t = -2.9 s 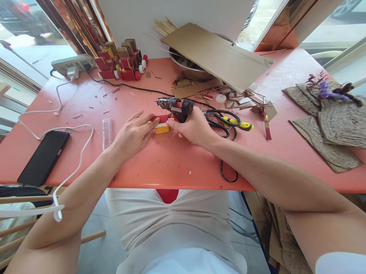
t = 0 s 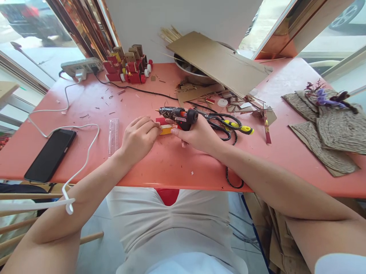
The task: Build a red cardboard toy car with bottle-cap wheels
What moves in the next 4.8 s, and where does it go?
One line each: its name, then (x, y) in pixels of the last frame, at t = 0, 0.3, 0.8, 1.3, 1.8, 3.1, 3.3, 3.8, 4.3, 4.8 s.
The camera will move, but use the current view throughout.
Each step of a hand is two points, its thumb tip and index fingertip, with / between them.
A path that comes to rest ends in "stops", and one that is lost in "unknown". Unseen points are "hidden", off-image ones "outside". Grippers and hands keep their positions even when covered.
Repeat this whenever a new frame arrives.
black hot glue gun: (180, 116) (180, 120) (181, 115) (181, 116) (203, 101) (205, 98) (202, 100) (198, 105) (193, 109) (208, 102)
red and yellow cardboard toy car: (165, 127) (165, 128) (165, 126) (164, 127) (165, 126) (159, 108) (164, 110) (169, 111) (166, 123) (167, 123)
clear plastic ruler: (113, 146) (113, 146) (118, 142) (117, 144) (117, 152) (99, 138) (95, 147) stops
left hand: (158, 125)/(158, 134) (156, 127)/(159, 134) (154, 127)/(159, 132) (153, 134)/(161, 130) (123, 142)/(127, 135) (160, 109)/(157, 106) (162, 109)/(161, 108) (168, 114)/(159, 109) (163, 131)/(161, 117) (165, 122)/(166, 115)
right hand: (168, 131)/(166, 122) (167, 134)/(166, 126) (165, 134)/(162, 120) (165, 133)/(163, 122) (178, 120)/(182, 110) (178, 113)/(185, 107) (177, 116)/(184, 114) (174, 120)/(189, 118) (175, 125)/(183, 117) (191, 111)/(202, 121)

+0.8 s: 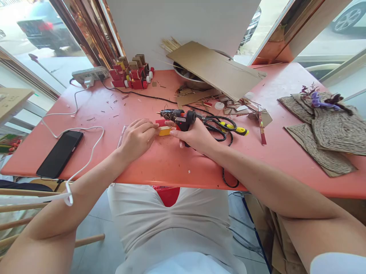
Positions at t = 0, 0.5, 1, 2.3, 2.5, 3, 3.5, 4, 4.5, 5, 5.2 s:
black hot glue gun: (180, 118) (179, 119) (198, 105) (201, 102) (198, 104) (195, 108) (190, 112) (202, 105) (199, 109) stops
red and yellow cardboard toy car: (164, 128) (163, 128) (163, 128) (158, 111) (163, 112) (168, 114) (166, 125) stops
clear plastic ruler: (121, 142) (120, 144) (120, 152) (104, 138) (100, 146) stops
left hand: (155, 129)/(159, 134) (154, 135)/(161, 132) (126, 143)/(130, 136) (160, 112)/(158, 110) (162, 112)/(161, 111) (167, 117)/(159, 112) (163, 133)/(161, 120) (165, 124)/(166, 118) (163, 118)/(167, 117) (166, 115)/(166, 122) (166, 114)/(167, 122)
right hand: (165, 135)/(162, 122) (165, 134)/(163, 124) (175, 122)/(180, 113) (176, 116)/(183, 110) (174, 119)/(182, 116) (172, 122)/(187, 120) (174, 127)/(181, 120) (186, 114)/(198, 123) (182, 118)/(196, 126) (180, 116)/(195, 124) (179, 117)/(195, 124)

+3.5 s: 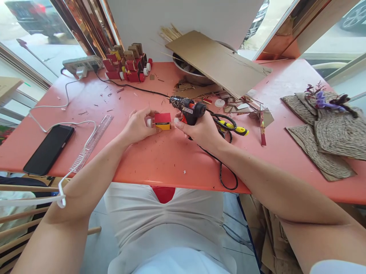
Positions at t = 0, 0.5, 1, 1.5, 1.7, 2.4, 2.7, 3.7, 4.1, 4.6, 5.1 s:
black hot glue gun: (188, 109) (200, 101) (198, 106) (196, 106) (195, 106) (195, 106) (196, 106) (196, 106) (198, 107) (199, 109) (199, 110)
left hand: (160, 130)/(158, 116) (161, 120)/(163, 114) (160, 114)/(164, 113) (163, 111)/(163, 118) (162, 109)/(163, 118) (160, 110)/(161, 119) (161, 110)/(161, 118) stops
right hand: (170, 124)/(179, 116) (183, 110)/(196, 121) (179, 114)/(194, 124) (177, 112)/(193, 121) (176, 113)/(192, 122) (176, 114)/(195, 122) (178, 114)/(193, 121) (180, 115)/(193, 126) (181, 117)/(200, 128) (184, 117)/(200, 130) (184, 118)/(200, 130)

